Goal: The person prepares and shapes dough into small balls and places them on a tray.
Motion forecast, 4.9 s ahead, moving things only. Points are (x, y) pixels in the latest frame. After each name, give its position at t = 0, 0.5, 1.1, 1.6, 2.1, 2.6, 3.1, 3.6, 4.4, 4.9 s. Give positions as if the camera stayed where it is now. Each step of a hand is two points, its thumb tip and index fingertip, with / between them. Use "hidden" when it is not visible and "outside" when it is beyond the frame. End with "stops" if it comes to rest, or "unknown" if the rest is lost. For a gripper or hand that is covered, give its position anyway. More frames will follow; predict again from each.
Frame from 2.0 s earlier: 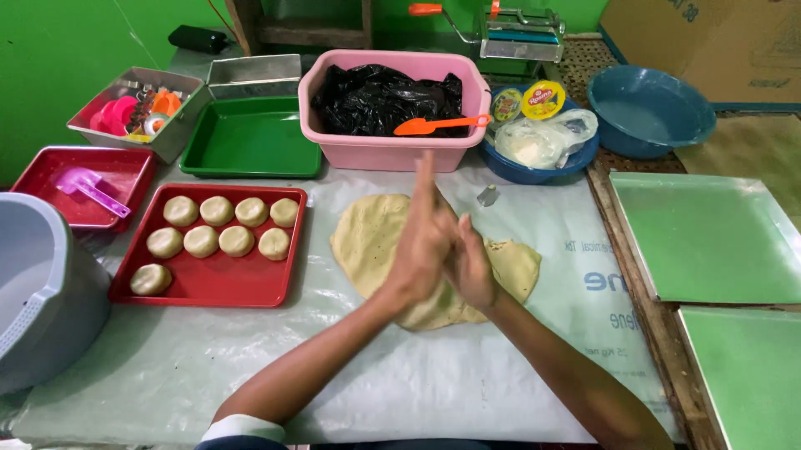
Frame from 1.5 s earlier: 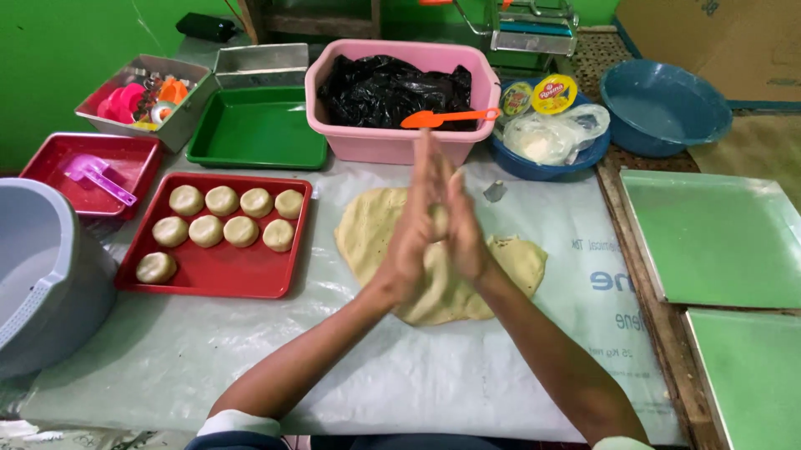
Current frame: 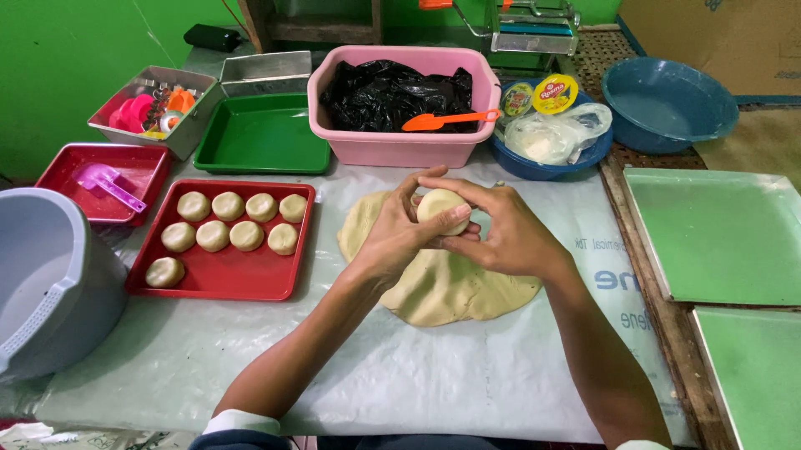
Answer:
round dough ball: (443, 210) (449, 221) (457, 221) (454, 224) (456, 217) (450, 214) (431, 209) (440, 206) (439, 206) (445, 218)
left hand: (462, 210)/(443, 169) (469, 223)/(435, 167) (458, 211)/(432, 170) (454, 202)/(442, 176) (463, 213)/(438, 183) (467, 217)/(443, 179) (462, 208)/(456, 192) (436, 182)/(463, 193) (453, 195)/(463, 197) (456, 205)/(433, 167)
right hand: (437, 247)/(422, 180) (430, 247)/(422, 200) (428, 250)/(427, 207) (420, 246)/(424, 211) (429, 247)/(433, 205) (429, 243)/(426, 204) (439, 238)/(428, 197) (432, 230)/(434, 177) (443, 232)/(444, 187) (433, 254)/(441, 199)

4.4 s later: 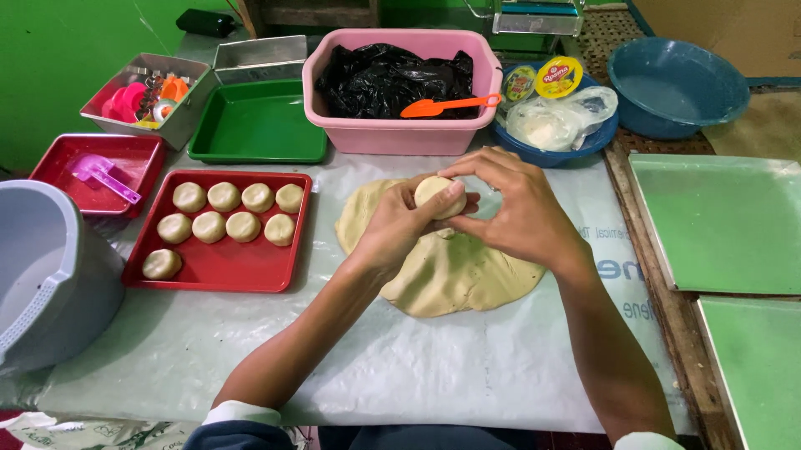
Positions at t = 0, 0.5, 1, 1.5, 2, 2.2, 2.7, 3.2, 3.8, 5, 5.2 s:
round dough ball: (439, 196) (446, 209) (450, 210) (457, 187) (322, 196) (274, 189) (263, 186) (255, 192) (254, 212) (182, 232) (182, 232)
left hand: (453, 185)/(465, 186) (457, 195)/(433, 156) (465, 210)/(451, 159) (421, 169)/(454, 184) (500, 197)/(527, 187) (566, 201)/(581, 213) (571, 202)/(584, 213) (561, 203)/(575, 210) (539, 201)/(554, 202) (490, 272)/(469, 182) (504, 271)/(486, 180)
right hand: (444, 223)/(444, 176) (433, 246)/(441, 189) (434, 247)/(440, 188) (445, 196)/(443, 164) (332, 223)/(340, 182) (280, 217)/(289, 179) (273, 194)/(281, 174) (266, 193)/(272, 184) (273, 210)/(268, 201) (482, 181)/(485, 184) (495, 183)/(510, 193)

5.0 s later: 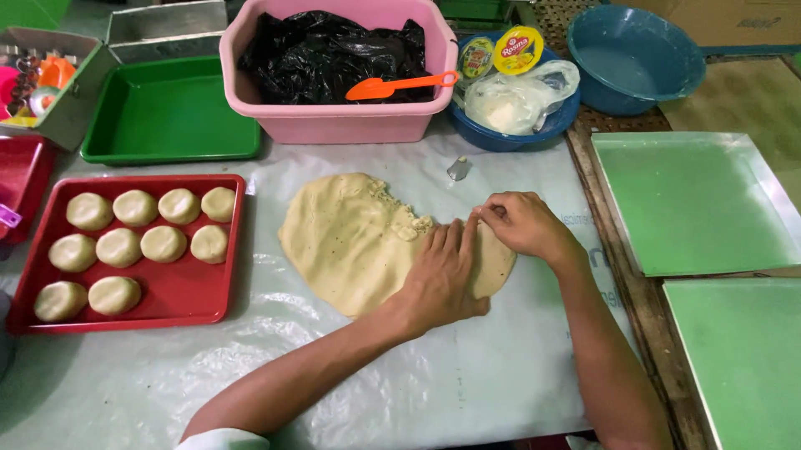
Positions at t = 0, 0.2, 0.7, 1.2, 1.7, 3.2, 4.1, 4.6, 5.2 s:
lump of dough: hidden hidden hidden hidden (541, 219) (462, 220) (462, 237) (469, 238) (468, 234)
left hand: (486, 303)/(470, 214) (501, 304)/(487, 213) (538, 285)/(505, 193) (525, 268)/(506, 224) (530, 259)/(504, 228) (478, 204)/(493, 193) (477, 206)/(493, 245) (487, 211)/(507, 232) (480, 202)/(505, 227)
right hand: (482, 210)/(483, 210) (494, 213)/(507, 221) (507, 208)/(516, 237) (516, 193)/(522, 224) (561, 167)/(545, 211) (524, 199)/(525, 180) (501, 247)/(498, 236) (509, 231)/(504, 222) (531, 204)/(527, 195)

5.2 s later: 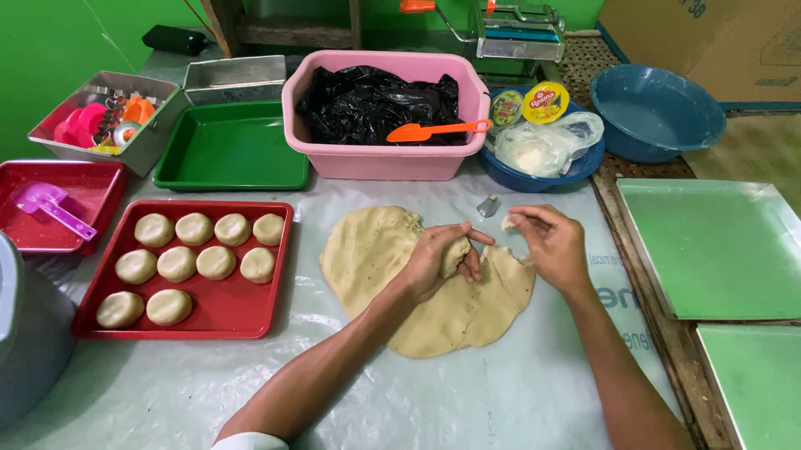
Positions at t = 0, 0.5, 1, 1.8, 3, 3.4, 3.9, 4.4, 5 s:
lump of dough: (456, 252) (447, 238) (455, 237) (453, 240) (438, 237) (403, 228) (417, 227) (417, 231) (433, 231)
left hand: (464, 222)/(490, 244) (459, 223)/(468, 213) (477, 232)/(471, 205) (478, 230)/(475, 228) (381, 208)/(395, 177) (378, 192)/(418, 179) (433, 216)/(434, 190) (434, 212)/(435, 217) (415, 202)/(444, 196)
right hand: (514, 221)/(509, 213) (529, 222)/(516, 206) (485, 246)/(482, 222) (513, 226)/(509, 218) (441, 210)/(439, 246) (410, 231)/(397, 205) (440, 229)/(450, 191) (445, 227)/(449, 203) (444, 218)/(443, 204)

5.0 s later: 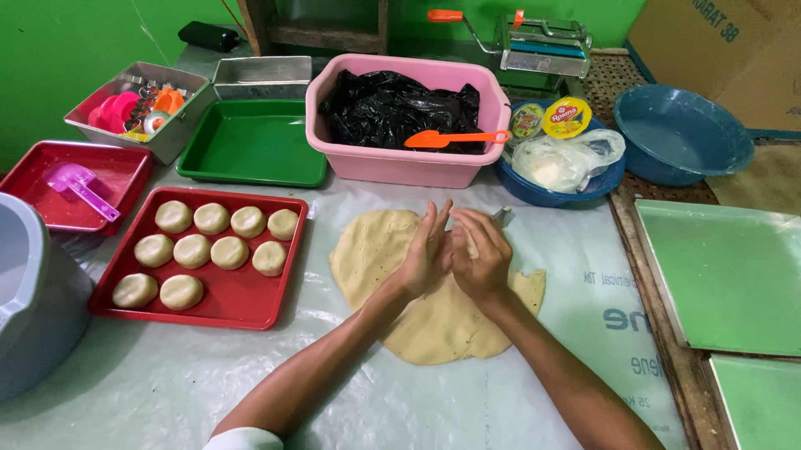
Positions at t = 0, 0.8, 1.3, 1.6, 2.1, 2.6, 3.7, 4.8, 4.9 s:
lump of dough: (444, 237) (467, 239) (432, 229) (435, 235) (432, 231) (437, 233) (445, 235) (438, 246) (438, 247)
left hand: (429, 207)/(458, 204) (422, 202)/(446, 194) (449, 218)/(465, 209) (458, 234)/(460, 203) (447, 222)/(452, 200) (460, 224)/(456, 200) (465, 245)/(453, 199) (436, 206)/(454, 201) (436, 205)/(454, 201)
right hand: (457, 225)/(457, 211) (488, 208)/(467, 227) (444, 243)/(445, 200) (447, 248)/(470, 199) (456, 243)/(468, 211) (460, 239)/(471, 209) (449, 231)/(445, 229) (441, 231)/(439, 223) (442, 230)/(440, 221)

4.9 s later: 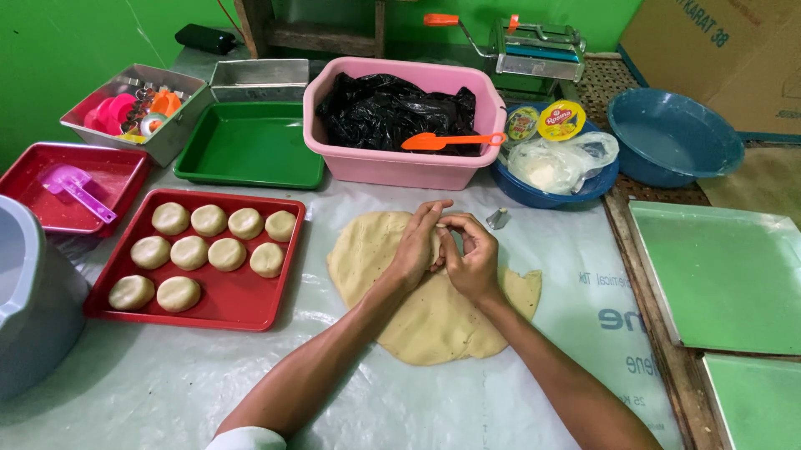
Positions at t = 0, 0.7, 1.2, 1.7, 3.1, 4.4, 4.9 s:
lump of dough: (436, 247) (436, 242) (435, 241) (435, 241) (411, 228) (422, 232) (419, 230)
left hand: (434, 206)/(451, 202) (434, 221)/(443, 200) (427, 218)/(440, 202) (430, 220)/(440, 203) (402, 206)/(407, 201) (416, 208)/(425, 207) (426, 215)/(426, 208)
right hand: (440, 231)/(438, 222) (457, 222)/(457, 212) (459, 220)/(458, 209) (453, 222)/(451, 210) (438, 279)/(460, 273) (437, 282)/(452, 279) (450, 283)/(464, 263)

